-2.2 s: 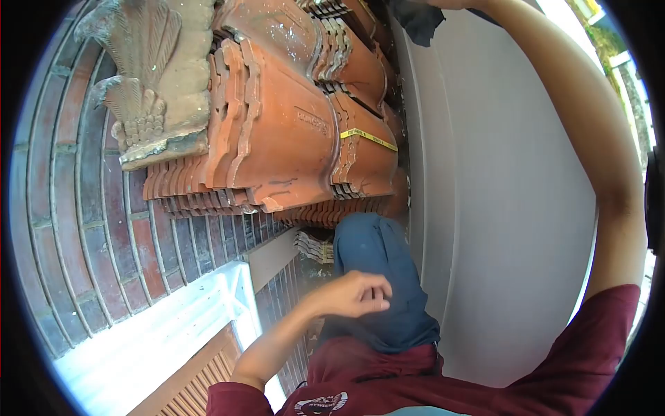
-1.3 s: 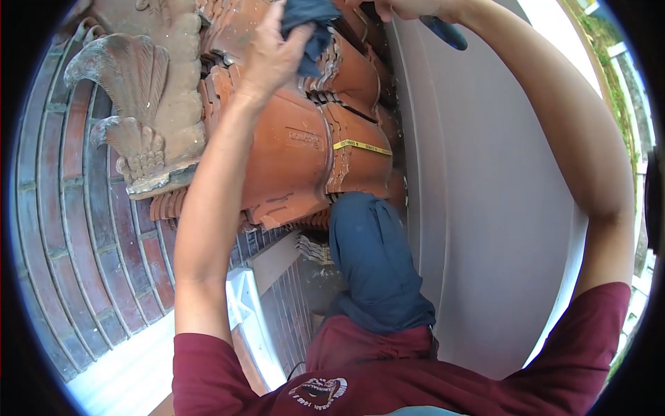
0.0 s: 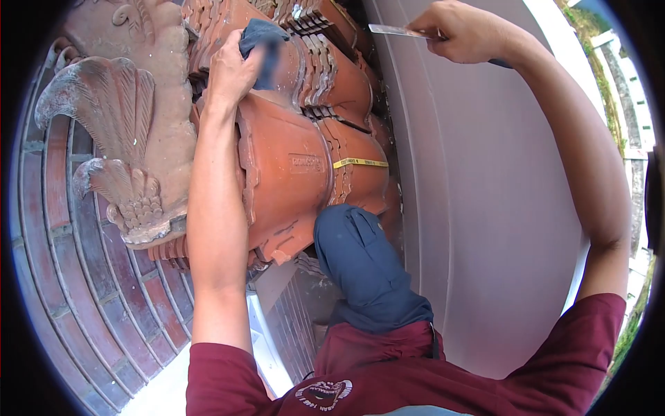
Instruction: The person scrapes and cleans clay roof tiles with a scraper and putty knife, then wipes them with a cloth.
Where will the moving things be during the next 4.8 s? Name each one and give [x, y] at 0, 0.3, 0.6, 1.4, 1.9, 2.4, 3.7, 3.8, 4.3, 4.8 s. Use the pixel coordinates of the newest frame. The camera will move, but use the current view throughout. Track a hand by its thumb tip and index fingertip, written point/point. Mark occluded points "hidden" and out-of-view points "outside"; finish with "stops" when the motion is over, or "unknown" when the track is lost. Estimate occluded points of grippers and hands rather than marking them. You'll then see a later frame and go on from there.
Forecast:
dark blue-grey cloth: [263, 47] [246, 43] [255, 44] [248, 46] [239, 41] [237, 42] [247, 51] [246, 51] [228, 38] [223, 38]
metal scraper with black handle: [405, 31] [410, 44] [405, 68] [293, 91] [281, 68] [278, 65] stops
left hand: [262, 45]/[252, 35] [246, 40]/[233, 35] [251, 47]/[238, 41] [245, 44]/[233, 39] [235, 44]/[217, 39] [230, 53]/[219, 41] [237, 57]/[222, 44] [237, 57]/[222, 44] [226, 52]/[207, 42] [220, 51]/[202, 39]
right hand: [434, 43]/[435, 45] [427, 49]/[448, 54] [423, 73]/[429, 75] [291, 99]/[297, 82] [282, 76]/[284, 63] [281, 74]/[285, 66] [279, 72]/[284, 69] [279, 72]/[284, 69] [280, 72]/[285, 63] [275, 74]/[276, 60]

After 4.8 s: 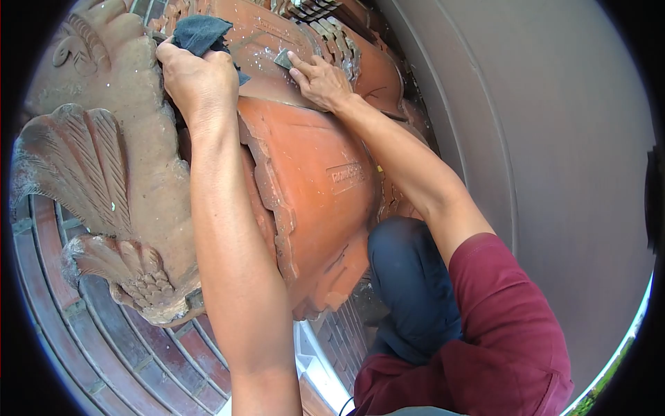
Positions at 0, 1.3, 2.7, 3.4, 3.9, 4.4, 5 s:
dark blue-grey cloth: [204, 36] [201, 35] [274, 63] [250, 32] [241, 57] [234, 53] [233, 49]
metal scraper with black handle: [286, 60] [252, 58] [239, 5] [240, 23] [242, 38] [216, 25] [214, 22]
left hand: [203, 54]/[177, 44] [204, 50]/[175, 44] [259, 68]/[255, 61] [243, 54]/[231, 38] [233, 67]/[222, 45] [225, 46]/[220, 49] [232, 61]/[212, 51]
right hand: [287, 70]/[284, 53] [262, 74]/[256, 54] [240, 13]/[252, 18] [258, 38]/[262, 36] [256, 59]/[258, 30] [224, 34]/[224, 17] [218, 29]/[216, 16]

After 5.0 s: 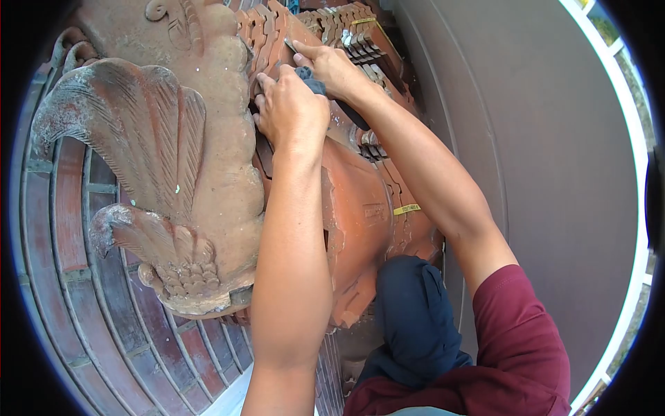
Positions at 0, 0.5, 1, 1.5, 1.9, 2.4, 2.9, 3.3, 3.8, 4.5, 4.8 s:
metal scraper with black handle: [292, 47] [292, 44] [300, 44] [254, 53] [251, 54] [250, 50] [250, 50] [253, 55] [222, 49] [220, 43] [222, 43]
left hand: [308, 91]/[289, 75] [306, 88]/[287, 75] [309, 91]/[289, 74] [326, 72]/[284, 56] [326, 72]/[282, 57] [326, 75]/[280, 62] [327, 77]/[272, 64] [327, 76]/[280, 60] [329, 72]/[294, 61] stops
right hand: [295, 56]/[293, 41] [295, 55]/[294, 42] [308, 64]/[301, 39] [262, 71]/[247, 52] [260, 72]/[244, 52] [259, 71]/[244, 51] [260, 72]/[244, 50] [263, 75]/[247, 52] [237, 67]/[212, 49] stops

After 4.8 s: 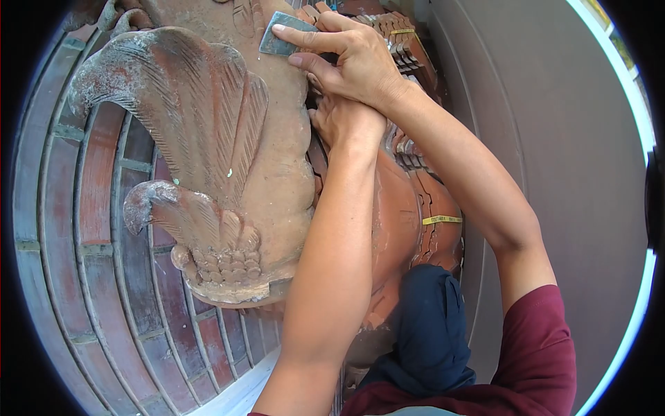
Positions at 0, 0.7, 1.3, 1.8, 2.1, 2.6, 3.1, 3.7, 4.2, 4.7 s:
dark blue-grey cloth: hidden hidden [375, 89] [376, 89] [377, 89] [376, 90] [375, 88] [375, 86] [365, 70] hidden
metal scraper with black handle: [286, 36] outside outside outside outside outside outside outside outside [328, 46]
left hand: [381, 82]/[346, 67] [374, 102]/[348, 77] [367, 100]/[349, 80] [367, 99]/[351, 82] [366, 99]/[351, 82] [367, 98]/[351, 81] [368, 97]/[351, 79] [368, 94]/[349, 74] [365, 77]/[337, 50] [381, 100]/[357, 72]
right hand: [296, 62]/[276, 39] [306, 9]/outside outside outside outside outside [281, 1]/outside [280, 0]/outside [280, 5]/[277, 2] [336, 57]/[327, 40]

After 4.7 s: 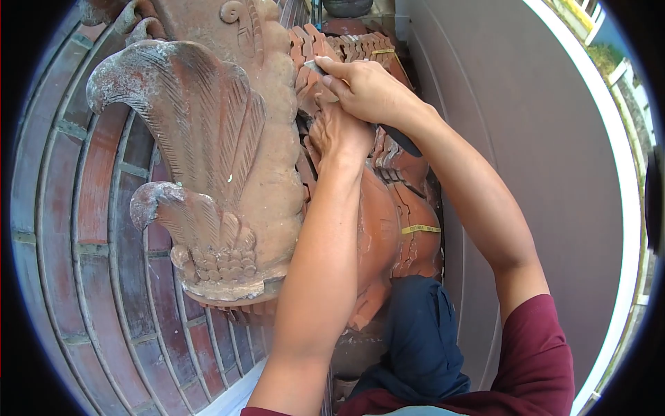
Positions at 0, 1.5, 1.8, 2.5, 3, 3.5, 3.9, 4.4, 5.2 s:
dark blue-grey cloth: hidden hidden hidden hidden [341, 76] [320, 76] [313, 88] stops
metal scraper with black handle: [317, 68] [302, 60] [314, 66] [283, 75] [360, 66] [330, 51] [314, 46] [311, 41] [311, 35]
left hand: [362, 117]/[341, 91] [367, 123]/[349, 104] [369, 118]/[351, 101] [369, 104]/[353, 84] [356, 88]/[322, 65] [365, 110]/[343, 110] [380, 109]/[362, 110] [373, 111]/[361, 117] [370, 106]/[359, 107]
right hand: [324, 79]/[316, 63] [309, 73]/[301, 59] [326, 78]/[315, 62] [292, 88]/[277, 62] [337, 76]/[336, 74] [314, 63]/[320, 57] [298, 65]/[297, 53] [293, 56]/[294, 54] [291, 55]/[292, 52]

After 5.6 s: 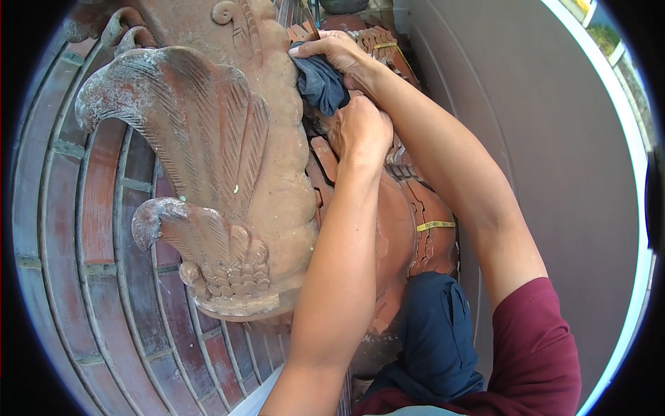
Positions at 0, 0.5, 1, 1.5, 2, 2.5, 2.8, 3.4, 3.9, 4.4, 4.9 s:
dark blue-grey cloth: [319, 82] [325, 85] [294, 105] [291, 109] [293, 35] [273, 22] [274, 37] [286, 51] [278, 23] [285, 34] [281, 33]
metal scraper with black handle: [311, 26] [334, 33] [275, 52] [276, 59] outside outside outside outside outside stops
left hand: [379, 97]/[368, 104] [391, 120]/[374, 117] [399, 118]/[378, 108] [395, 126]/[374, 114] [404, 124]/[382, 115] [407, 115]/[381, 110] [390, 118]/[371, 110] [400, 124]/[375, 113] [412, 114]/[394, 115] [409, 115]/[396, 126] [409, 115]/[395, 125]
right hand: [290, 52]/[292, 50] [306, 55]/[310, 49] [266, 75]/[272, 53] [264, 79]/[275, 61] [281, 4]/outside outside [258, 1]/outside [272, 9]/[287, 7] outside stops

